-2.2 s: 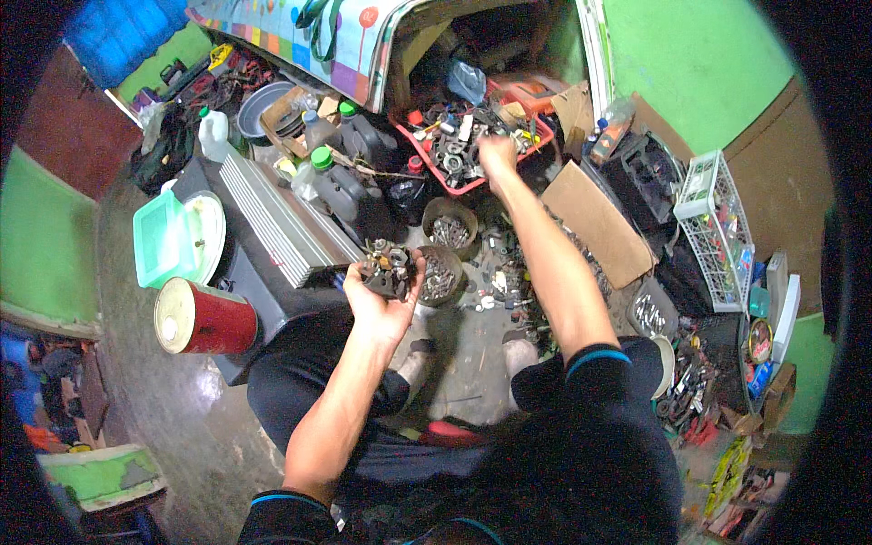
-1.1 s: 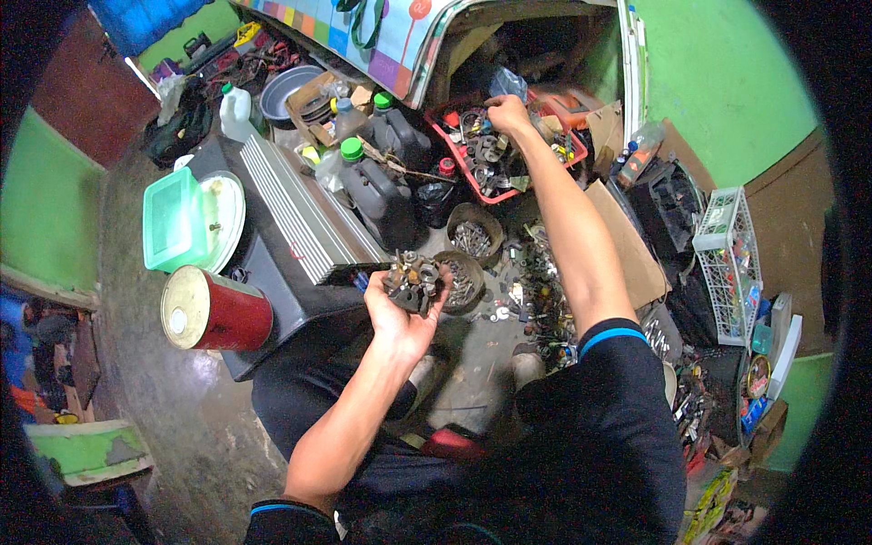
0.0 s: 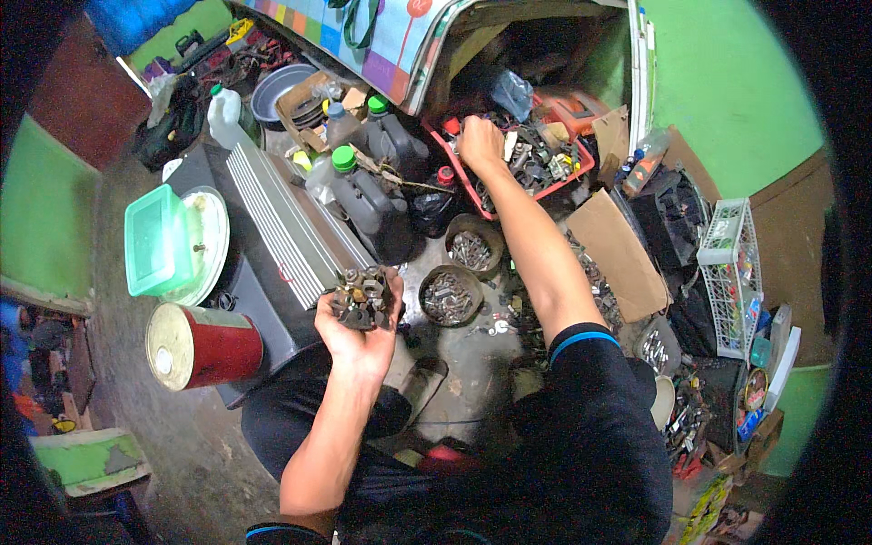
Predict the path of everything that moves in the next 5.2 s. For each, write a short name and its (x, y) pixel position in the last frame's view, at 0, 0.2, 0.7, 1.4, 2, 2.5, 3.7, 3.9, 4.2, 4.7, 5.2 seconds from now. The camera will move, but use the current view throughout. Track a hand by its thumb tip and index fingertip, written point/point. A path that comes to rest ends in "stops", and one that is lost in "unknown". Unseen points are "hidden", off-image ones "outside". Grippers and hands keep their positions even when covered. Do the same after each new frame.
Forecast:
brown magnet with a cluster of bolts and metal parts: (364, 298) (371, 303) (375, 296) (415, 313) (441, 331) (417, 316) (453, 333) (458, 332) (434, 319) (437, 312) (451, 304)
large thin metal ring: hidden hidden hidden hidden hidden hidden hidden (500, 323) (557, 242) hidden hidden
dark flat metal piece: hidden hidden hidden hidden hidden hidden hidden hidden hidden (507, 224) (526, 216)
left hand: (337, 293)/(367, 270) (344, 294)/(373, 271) (345, 288)/(377, 265) (392, 290)/(449, 273) (421, 300)/(494, 286) (396, 295)/(440, 284) (426, 292)/(468, 298) (433, 294)/(472, 304) (412, 285)/(448, 295) (415, 280)/(438, 284) (435, 288)/(447, 280)
right hand: (460, 135)/(465, 133) (447, 132)/(460, 130) (498, 217)/(506, 212) (512, 314)/(516, 292) (487, 360)/(487, 345) (520, 260)/(523, 248) (521, 334)/(515, 313) (532, 316)/(529, 305) (564, 245)/(566, 230) (508, 219)/(508, 209) (521, 229)/(519, 217)

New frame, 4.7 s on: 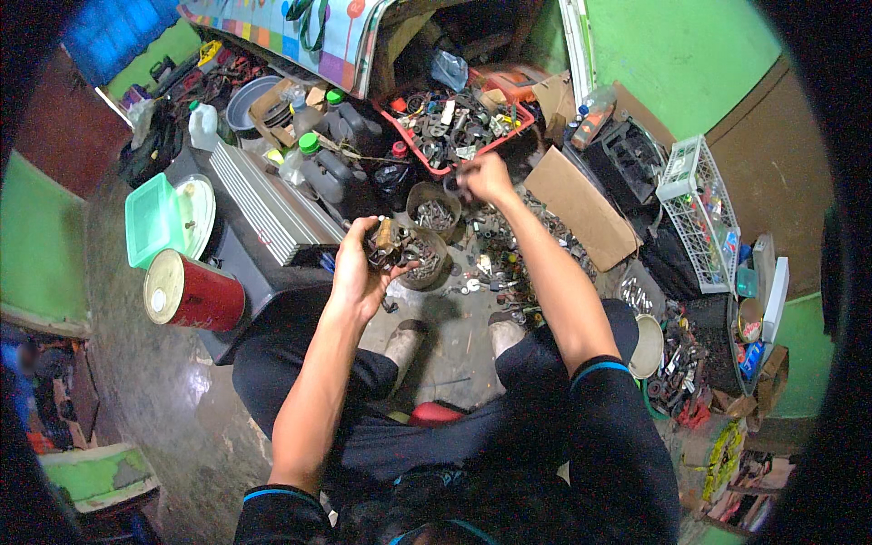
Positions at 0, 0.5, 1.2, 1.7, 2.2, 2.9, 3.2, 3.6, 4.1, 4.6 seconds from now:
brown magnet with a cluster of bolts and metal parts: (390, 245) (399, 232) (420, 228) (418, 228) (391, 218) (350, 210) (335, 220) (346, 216) (357, 224) (387, 226)
dark flat metal piece: (458, 183) (463, 161) hidden hidden hidden hidden hidden hidden hidden hidden
dark curved metal piece: hidden hidden (450, 230) (475, 213) hidden hidden hidden hidden hidden hidden
left hand: (367, 217)/(388, 222) (382, 218)/(394, 213) (431, 243)/(409, 198) (427, 242)/(409, 208) (393, 222)/(383, 204) (327, 214)/(338, 207) (315, 220)/(324, 214) (327, 218)/(333, 216) (343, 229)/(343, 222) (375, 236)/(370, 218)
right hand: (458, 178)/(458, 170) (459, 172)/(457, 165) (451, 237)/(452, 223) (479, 207)/(473, 204) (449, 214)/(449, 212) (464, 311)/(455, 307) (452, 361)/(444, 359) (441, 325)/(441, 319) (442, 207)/(444, 198) (415, 260)/(419, 226)

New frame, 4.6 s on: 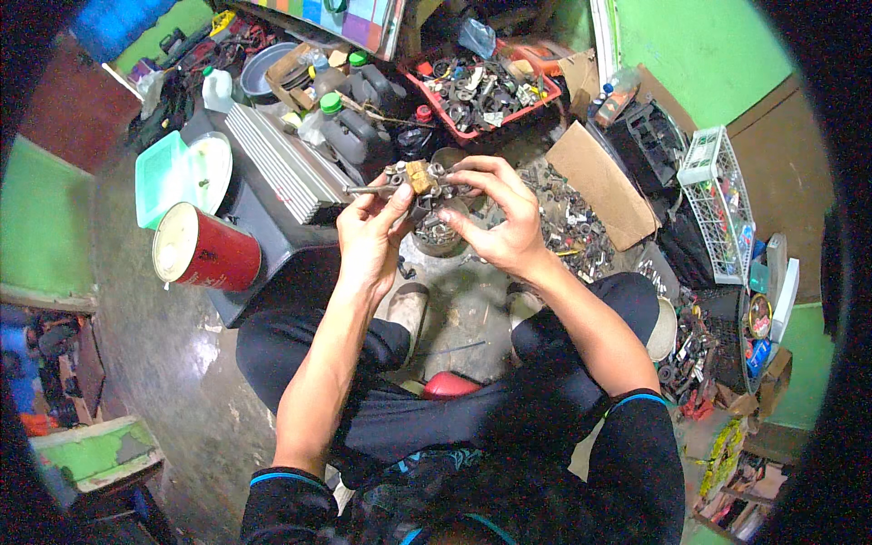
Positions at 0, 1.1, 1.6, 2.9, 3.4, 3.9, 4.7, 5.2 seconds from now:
brown magnet with a cluster of bolts and metal parts: (418, 181) (421, 187) (368, 171) (389, 177) (428, 194) (434, 199) (439, 214) (448, 215)
left hand: (406, 189)/(399, 173) (408, 193)/(403, 175) (360, 179)/(353, 167) (374, 186)/(367, 172) (430, 214)/(412, 176) (432, 219)/(412, 181) (440, 228)/(436, 198) (439, 230)/(431, 201)
right hand: (448, 215)/(455, 180) (457, 195)/(451, 180) (471, 170)/(463, 164) (457, 177)/(453, 162) (454, 205)/(455, 180) (457, 197)/(456, 182) (456, 214)/(449, 189) (467, 183)/(470, 162)

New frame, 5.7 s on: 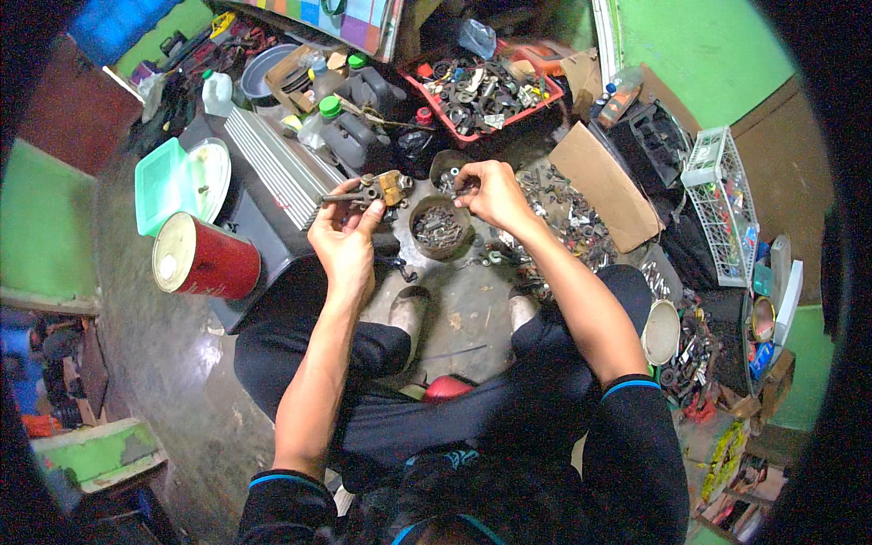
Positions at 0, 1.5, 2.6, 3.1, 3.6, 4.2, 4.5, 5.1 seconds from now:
brown magnet with a cluster of bolts and metal parts: (386, 189) (410, 195) (417, 210) (424, 224) (429, 216) (386, 193) (387, 194) (405, 200)
left hand: (379, 205)/(356, 182) (405, 210)/(378, 187) (397, 203)/(406, 201) (411, 216)/(409, 209) (414, 217)/(408, 203) (364, 194)/(365, 191) (366, 195)/(366, 192) (385, 204)/(381, 193)
right hand: (461, 202)/(460, 187) (434, 206)/(438, 200) (438, 212)/(436, 187) (435, 221)/(454, 226) (450, 192)/(461, 221) (462, 209)/(457, 194) (454, 196)/(451, 177) (427, 222)/(438, 192)

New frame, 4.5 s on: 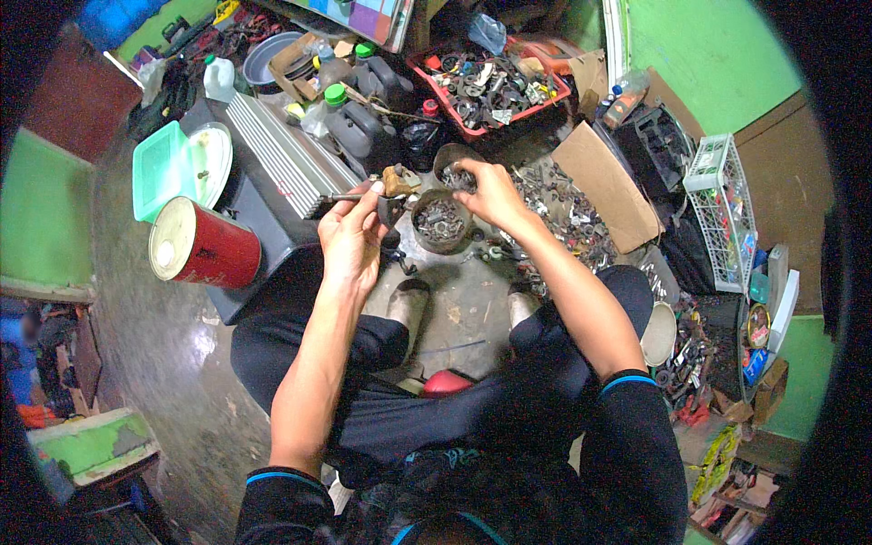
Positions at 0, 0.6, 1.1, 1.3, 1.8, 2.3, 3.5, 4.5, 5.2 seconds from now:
brown magnet with a cluster of bolts and metal parts: (395, 184) (414, 190) (416, 194) (389, 186) (416, 201) (423, 203) (407, 191) (384, 179) (374, 179)
left hand: (375, 184)/(374, 181) (394, 194)/(389, 183) (410, 201)/(391, 183) (388, 194)/(370, 181) (402, 197)/(393, 188) (415, 204)/(400, 189) (404, 200)/(383, 189) (367, 189)/(353, 190) (360, 185)/(349, 188)
right hand: (461, 189)/(458, 170) (437, 214)/(448, 184) (444, 191)/(453, 188) (462, 174)/(471, 173) (446, 201)/(434, 174) (477, 152)/(473, 148) (413, 236)/(436, 189) (456, 187)/(452, 170) (453, 191)/(450, 180)

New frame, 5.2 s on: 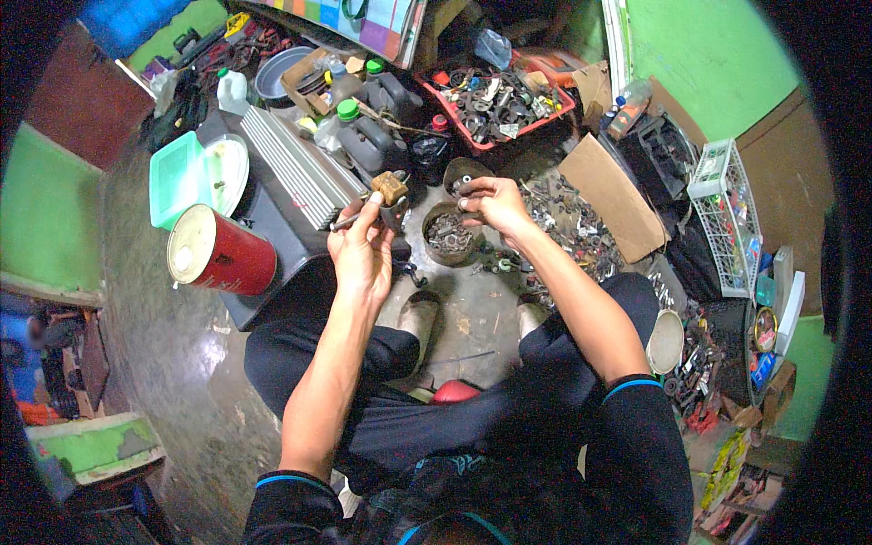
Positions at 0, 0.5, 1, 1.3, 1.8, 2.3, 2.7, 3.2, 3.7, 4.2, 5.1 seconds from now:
brown magnet with a cluster of bolts and metal parts: (388, 191) (392, 191) (393, 192) (400, 195) (425, 208) (415, 197) (388, 186) (404, 195) (416, 200) (430, 205) (433, 206)
small black metal clip: hidden hidden hidden hidden hidden (442, 210) (477, 197) hidden hidden hidden hidden
left hand: (375, 196)/(364, 199) (379, 196)/(367, 202) (379, 199)/(368, 201) (389, 203)/(378, 201) (419, 218)/(403, 219) (399, 203)/(392, 205) (370, 195)/(370, 194) (390, 203)/(388, 203) (400, 206)/(406, 204) (406, 206)/(420, 205) (409, 207)/(416, 210)
right hand: (464, 204)/(461, 193) (474, 226)/(472, 217) (503, 155)/(515, 138) (436, 231)/(441, 196) (430, 242)/(448, 215) (447, 216)/(441, 200) (462, 207)/(458, 192) (483, 231)/(481, 213) (501, 151)/(504, 134) (449, 213)/(446, 186) (452, 201)/(452, 195)

